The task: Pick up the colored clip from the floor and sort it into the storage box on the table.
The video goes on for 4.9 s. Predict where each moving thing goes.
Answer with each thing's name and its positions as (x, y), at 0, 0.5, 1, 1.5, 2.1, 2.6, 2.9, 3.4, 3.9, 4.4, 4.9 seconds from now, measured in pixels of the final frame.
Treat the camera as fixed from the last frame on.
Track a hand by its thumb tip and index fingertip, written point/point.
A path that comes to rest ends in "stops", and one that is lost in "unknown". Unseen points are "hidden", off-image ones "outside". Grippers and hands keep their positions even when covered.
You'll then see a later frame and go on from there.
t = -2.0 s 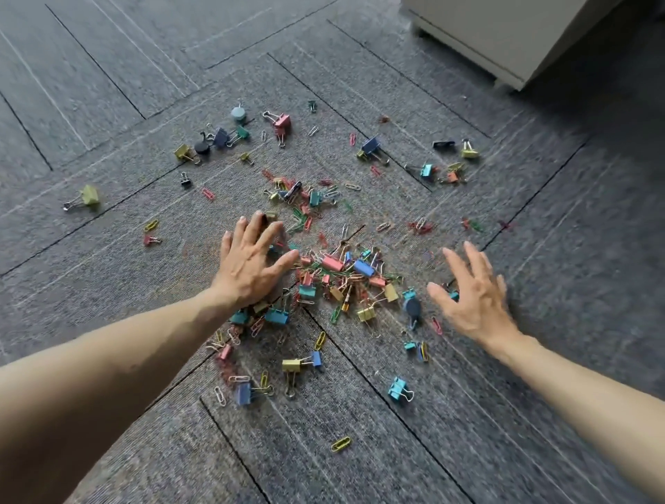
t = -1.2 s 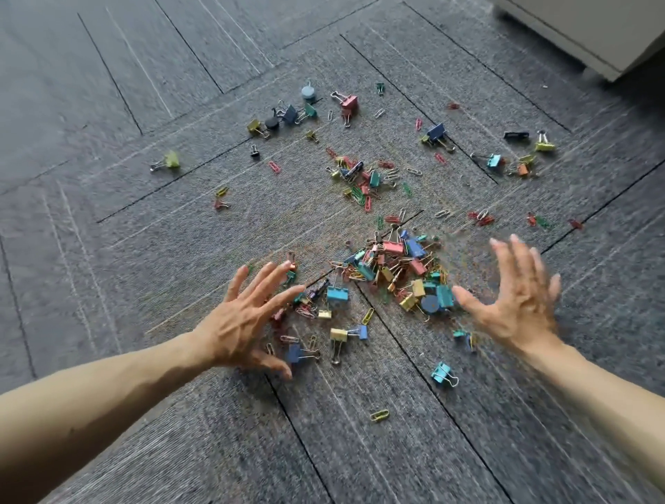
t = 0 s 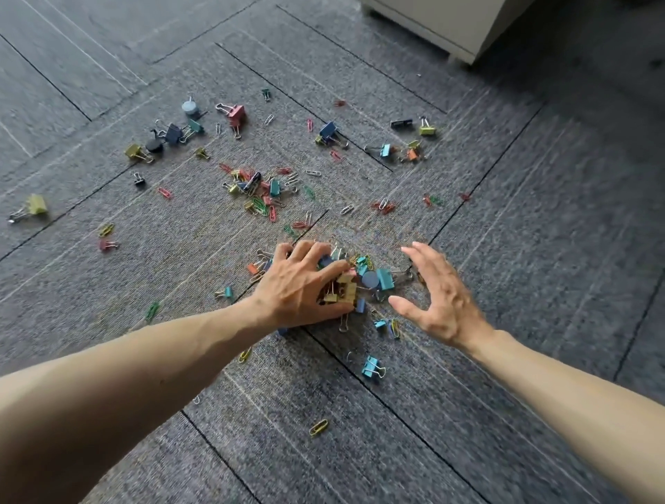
bunch of colored clips: (335, 288) (335, 298) (329, 291) (325, 284) (205, 254) (175, 271) (201, 262) (239, 231) outside hidden hidden
bunch of colored clips: (374, 279) (374, 279) (374, 279) (374, 279) (269, 291) (251, 305) (272, 300) (325, 250) hidden hidden hidden
left hand: (351, 305)/(345, 262) (361, 329)/(362, 269) (350, 290)/(346, 273) (342, 274)/(334, 272) (210, 243)/(208, 246) (181, 258)/(180, 264) (209, 252)/(208, 258) (240, 213)/(240, 217) unknown
right hand: (391, 295)/(403, 246) (393, 282)/(408, 240) (387, 288)/(400, 245) (365, 291)/(383, 247) (253, 334)/(266, 261) (238, 314)/(252, 294) (256, 295)/(272, 292) (316, 228)/(317, 241) unknown

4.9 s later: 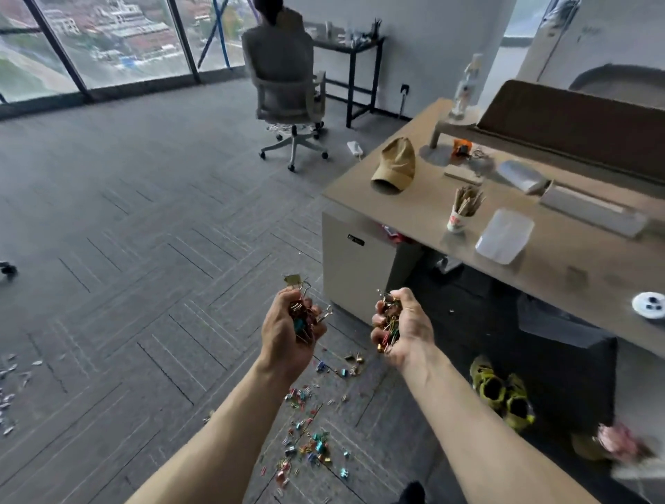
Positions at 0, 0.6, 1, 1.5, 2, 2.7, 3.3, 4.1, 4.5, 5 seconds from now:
bunch of colored clips: (303, 317) (485, 252) (513, 237) (498, 218) (499, 219) (498, 224) (497, 225) (498, 230) stops
bunch of colored clips: (390, 320) (568, 277) (590, 258) (541, 216) (521, 218) (516, 224) (518, 224) (511, 227) (510, 237) (510, 237)
left hand: (303, 294)/(303, 298) (505, 225)/(505, 230) (531, 212)/(534, 213) (505, 196)/(508, 194) (512, 206)/(513, 207) (515, 212)/(512, 212) (520, 219)/(509, 208) (508, 225)/(506, 215) (509, 226)/(504, 219) (506, 227)/(502, 222)
right hand: (384, 294)/(387, 303) (575, 251)/(574, 256) (597, 235)/(595, 240) (545, 197)/(542, 199) (527, 203)/(530, 207) (519, 209)/(515, 212) (522, 215)/(519, 212) (524, 218)/(510, 212) (521, 213)/(510, 214) (550, 229)/(545, 229)

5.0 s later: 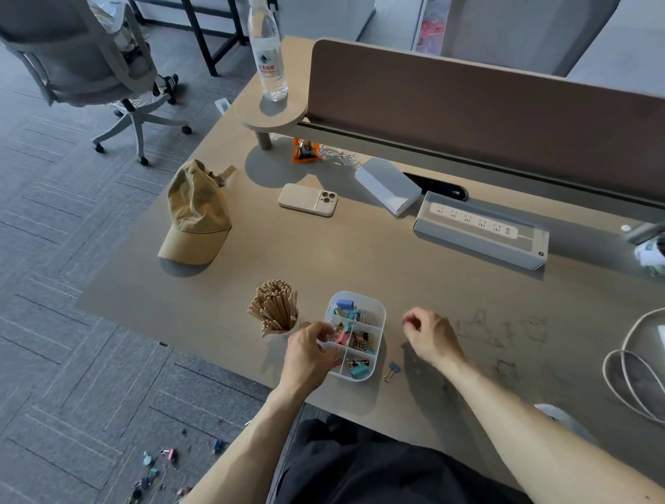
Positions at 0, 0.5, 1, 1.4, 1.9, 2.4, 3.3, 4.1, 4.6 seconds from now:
small blue binder clip: (393, 370) (404, 360) (384, 312) hidden hidden hidden hidden hidden hidden
left hand: (337, 348)/(333, 335) (337, 350)/(334, 338) (324, 362)/(318, 356) (264, 409)/(266, 408) outside outside outside outside outside
right hand: (407, 324)/(401, 323) (395, 365)/(400, 361) (373, 315)/(376, 303) (302, 350)/(315, 357) outside outside (281, 462)/(282, 458) (263, 495)/(257, 486) (239, 491)/(237, 489)

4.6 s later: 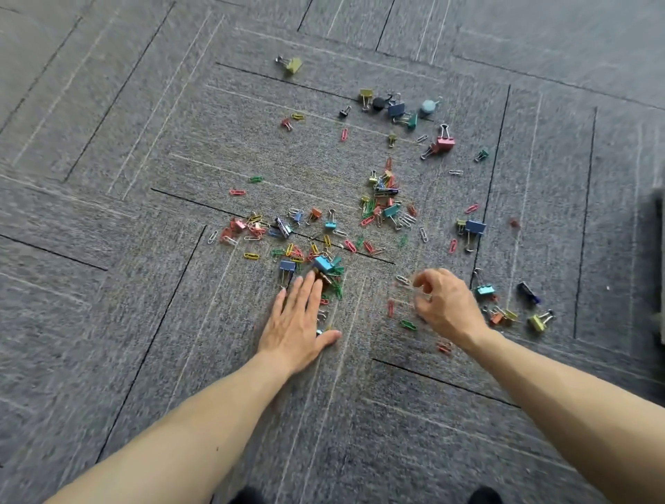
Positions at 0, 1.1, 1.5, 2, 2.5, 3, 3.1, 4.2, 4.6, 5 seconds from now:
bunch of blue, teal and yellow clips: hidden hidden hidden (339, 253) (367, 265) (382, 265) (381, 264) (316, 239) (264, 220) (267, 223)
bunch of dark blue and mixed clips: hidden hidden hidden hidden hidden hidden hidden (336, 263) (302, 266) (307, 270)
left hand: (341, 329)/(316, 276) (285, 208)/(261, 185) (335, 227)/(323, 195) (324, 322)/(335, 249) (348, 294)/(345, 223) (398, 293)/(399, 240) (396, 285)/(394, 246) (323, 227)/(317, 235) (269, 203)/(270, 221) (272, 204)/(273, 224)
right hand: (413, 291)/(414, 284) (461, 262)/(489, 235) (385, 208)/(400, 175) (362, 280)/(350, 244) (456, 296)/(483, 254) (404, 285)/(430, 238) (404, 283)/(429, 236) (324, 287)/(336, 227) (285, 295)/(290, 242) (291, 279)/(303, 259)

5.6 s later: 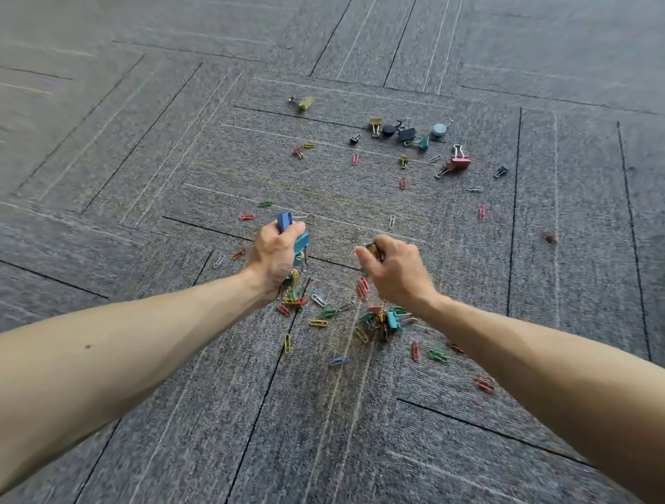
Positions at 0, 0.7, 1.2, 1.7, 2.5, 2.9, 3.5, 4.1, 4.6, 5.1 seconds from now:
bunch of blue, teal and yellow clips: (293, 244) outside hidden hidden hidden hidden hidden hidden hidden hidden
bunch of dark blue and mixed clips: (374, 253) outside hidden hidden hidden hidden hidden hidden hidden hidden
left hand: (301, 219)/(302, 234) outside unknown
right hand: (358, 247)/(370, 262) outside unknown

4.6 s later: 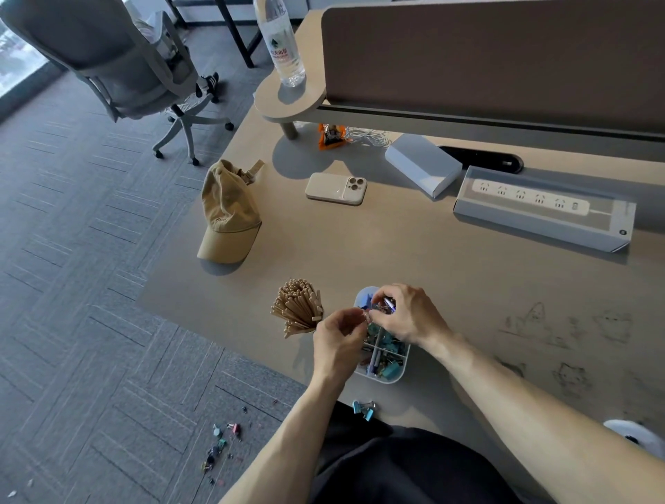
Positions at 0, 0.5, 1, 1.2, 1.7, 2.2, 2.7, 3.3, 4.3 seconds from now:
bunch of dark blue and mixed clips: (386, 306) (384, 310) (377, 319) (370, 319) stops
pair of teal binder clips: (364, 409) (364, 409) (364, 409) (364, 409) (364, 409) (364, 409) (359, 391) (331, 385) hidden
left hand: (364, 326)/(368, 315) (362, 336)/(359, 322) (351, 335)/(353, 327) (354, 339)/(356, 327) (348, 337)/(341, 333) (381, 430)/(358, 389) (358, 399)/(357, 395) (334, 391)/(331, 392) (300, 384)/(300, 386)
right hand: (370, 310)/(373, 305) (392, 306)/(372, 302) (388, 316)/(374, 310) (386, 321)/(376, 315) (371, 328)/(370, 326) (373, 326)/(374, 327) (374, 321)/(375, 323) (374, 318)/(375, 320) (354, 343)/(355, 346)

